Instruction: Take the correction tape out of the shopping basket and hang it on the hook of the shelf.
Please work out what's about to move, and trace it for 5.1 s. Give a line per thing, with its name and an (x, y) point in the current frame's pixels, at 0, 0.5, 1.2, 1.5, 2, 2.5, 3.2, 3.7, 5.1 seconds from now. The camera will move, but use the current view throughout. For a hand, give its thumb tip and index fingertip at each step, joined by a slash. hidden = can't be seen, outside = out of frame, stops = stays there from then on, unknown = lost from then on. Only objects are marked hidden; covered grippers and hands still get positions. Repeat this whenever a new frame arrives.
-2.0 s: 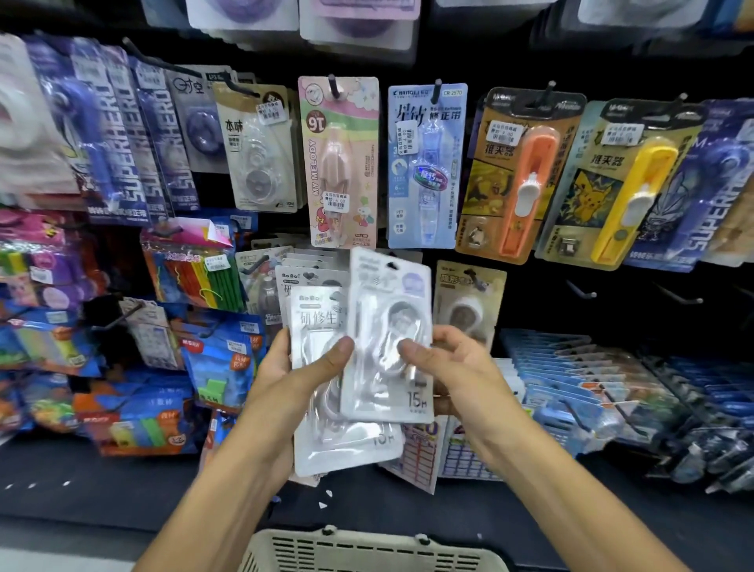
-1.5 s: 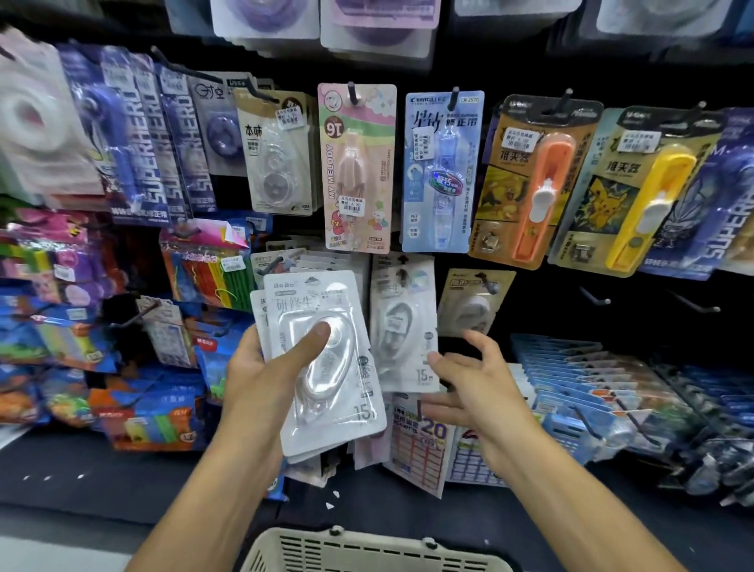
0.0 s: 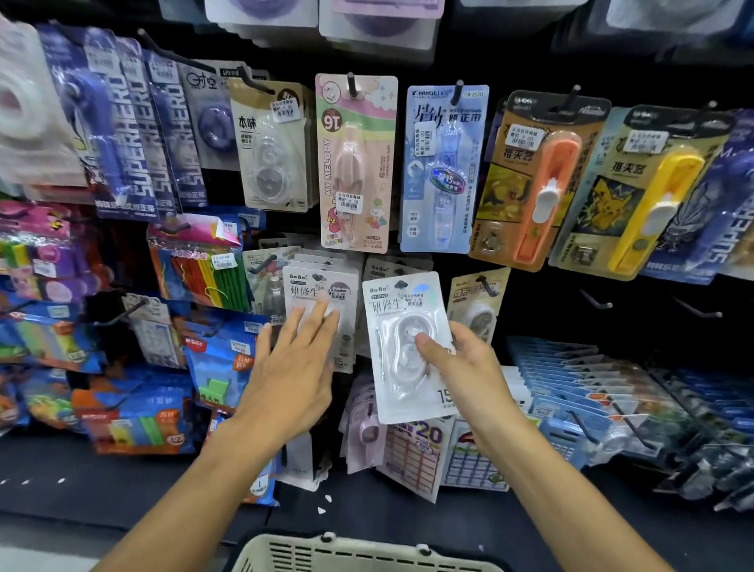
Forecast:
white correction tape pack: (409, 348) (387, 303) (381, 353) stops
left hand: (330, 355)/(332, 301) (331, 364)/(331, 298) outside outside outside outside outside outside outside
right hand: (417, 332)/(416, 323) (385, 306)/(399, 312) outside outside outside outside outside outside outside

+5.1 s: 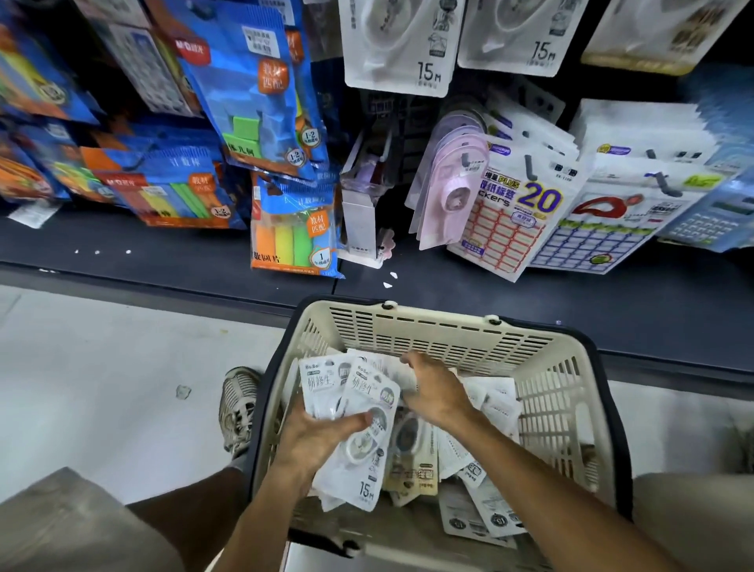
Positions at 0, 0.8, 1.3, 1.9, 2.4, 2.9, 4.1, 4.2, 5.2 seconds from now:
bunch of white correction tape packs: (353, 432) (395, 315) (431, 33) (346, 33) (414, 58) (363, 72) (388, 115) (378, 103) (426, 113)
white correction tape pack: (389, 369) (543, 294) outside outside outside hidden hidden hidden hidden
left hand: (378, 426)/(359, 401) (417, 322)/(396, 276) outside outside unknown
right hand: (401, 403)/(404, 363) (607, 253)/(605, 274) outside (742, 24)/(693, 80) outside outside outside outside outside

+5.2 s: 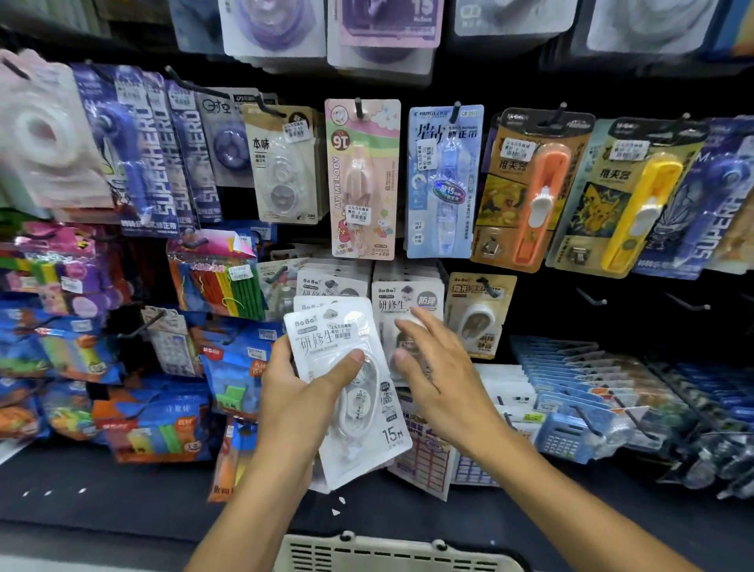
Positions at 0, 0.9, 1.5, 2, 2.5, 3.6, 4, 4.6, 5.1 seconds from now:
bunch of white correction tape packs: (350, 389) (348, 377) (330, 371) (331, 345) (328, 326) stops
white correction tape pack: hidden (449, 374) (407, 329) stops
bunch of yellow correction tape packs: hidden hidden hidden hidden outside outside outside (390, 526) (415, 454)
yellow correction tape pack: hidden hidden hidden hidden hidden hidden hidden (442, 485) (452, 433)
left hand: (362, 358)/(333, 334) (357, 360)/(340, 334) (330, 359)/(319, 329) (286, 346)/(255, 315) outside outside outside (397, 520)/(393, 504) (444, 439)/(425, 396)
right hand: (385, 361)/(382, 323) (462, 379)/(461, 345) (398, 362)/(427, 337) (331, 355)/(339, 315) outside outside outside (409, 521)/(394, 506) (471, 430)/(448, 391)

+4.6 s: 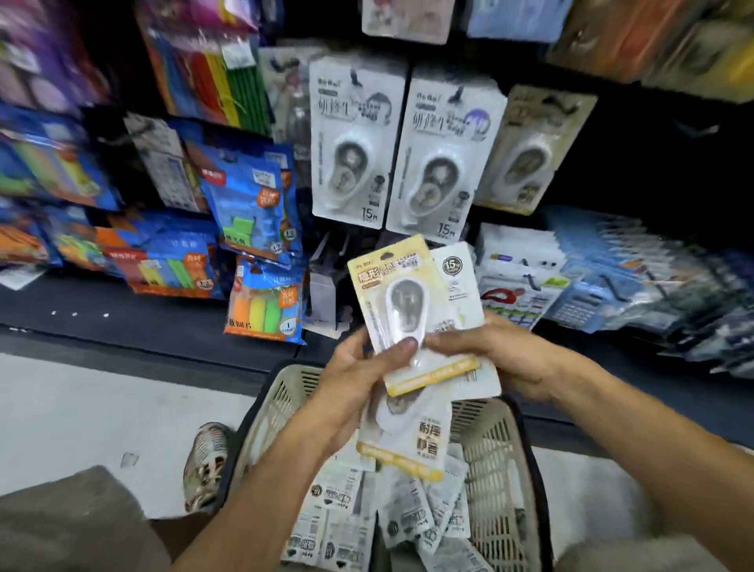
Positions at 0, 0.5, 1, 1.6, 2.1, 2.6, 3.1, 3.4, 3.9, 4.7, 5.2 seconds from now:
bunch of yellow correction tape packs: (409, 348) (445, 277) (441, 213) (434, 235) (424, 256) (460, 230) (552, 201) (525, 159) stops
yellow correction tape pack: (465, 318) (491, 264) (576, 168) (564, 136) hidden hidden hidden hidden hidden hidden hidden
yellow correction tape pack: hidden hidden hidden hidden (603, 168) (586, 107) hidden hidden hidden hidden hidden
bunch of yellow correction tape packs: hidden hidden hidden hidden hidden hidden hidden hidden hidden (329, 472) (359, 453)
left hand: (416, 344)/(408, 336) (484, 264)/(467, 219) (461, 213)/(463, 156) (465, 231)/(474, 174) (455, 233)/(456, 157) (489, 175)/(473, 131) (460, 204)/(454, 130) (415, 274)/(408, 230) (299, 535)/(306, 502) (296, 488)/(301, 469) (303, 444)/(319, 457)
right hand: (429, 346)/(413, 334) (519, 255)/(493, 219) (594, 159)/(593, 156) (549, 192)/(568, 176) (594, 177)/(600, 157) (484, 238)/(485, 209) (581, 203)/(588, 186) (510, 295)/(519, 277) (417, 501)/(375, 460) (374, 464)/(322, 448) (366, 423)/(380, 439)

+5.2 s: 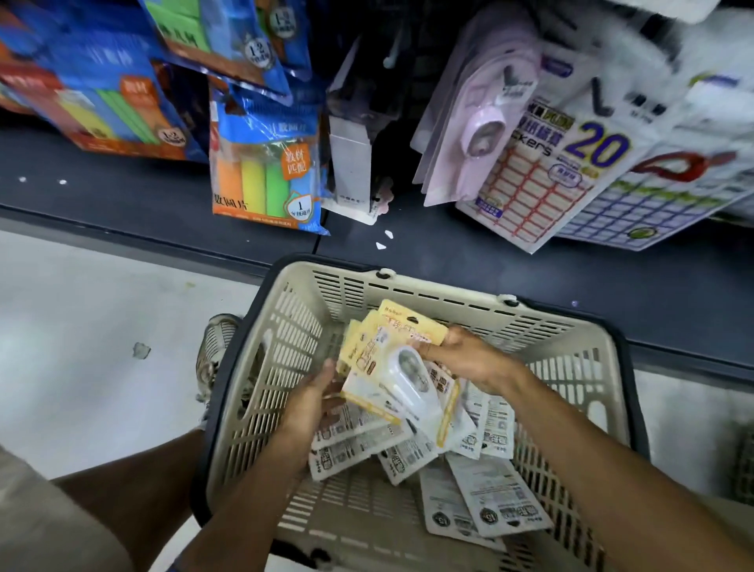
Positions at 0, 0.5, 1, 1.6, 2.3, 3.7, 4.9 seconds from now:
bunch of yellow correction tape packs: (398, 373) (420, 365) (533, 171) hidden outside outside outside
bunch of yellow correction tape packs: hidden hidden hidden hidden hidden (393, 496) (392, 382)
left hand: (330, 362)/(349, 374) (426, 399)/(399, 347) outside unknown
right hand: (410, 345)/(425, 361) (467, 342)/(434, 365) outside unknown

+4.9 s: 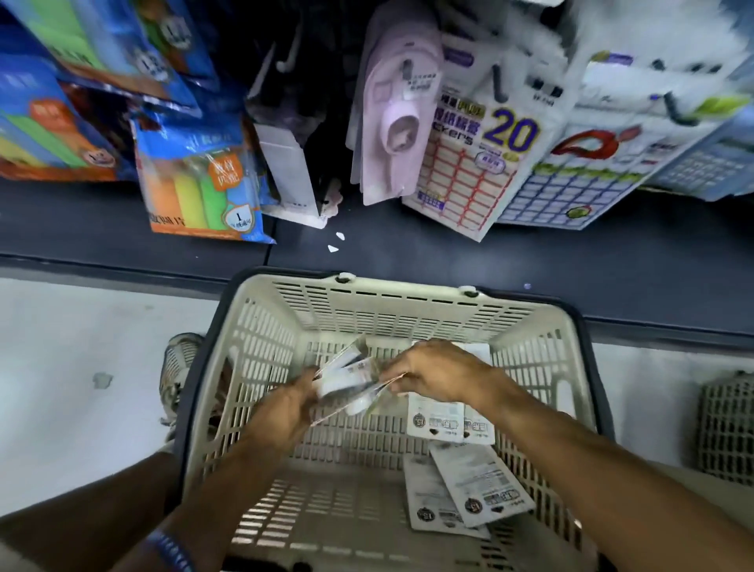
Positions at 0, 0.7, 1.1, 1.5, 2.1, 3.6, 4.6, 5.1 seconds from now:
left hand: (311, 394)/(317, 365) (368, 103)/(401, 54) unknown
right hand: (401, 387)/(380, 378) outside/(734, 177) unknown

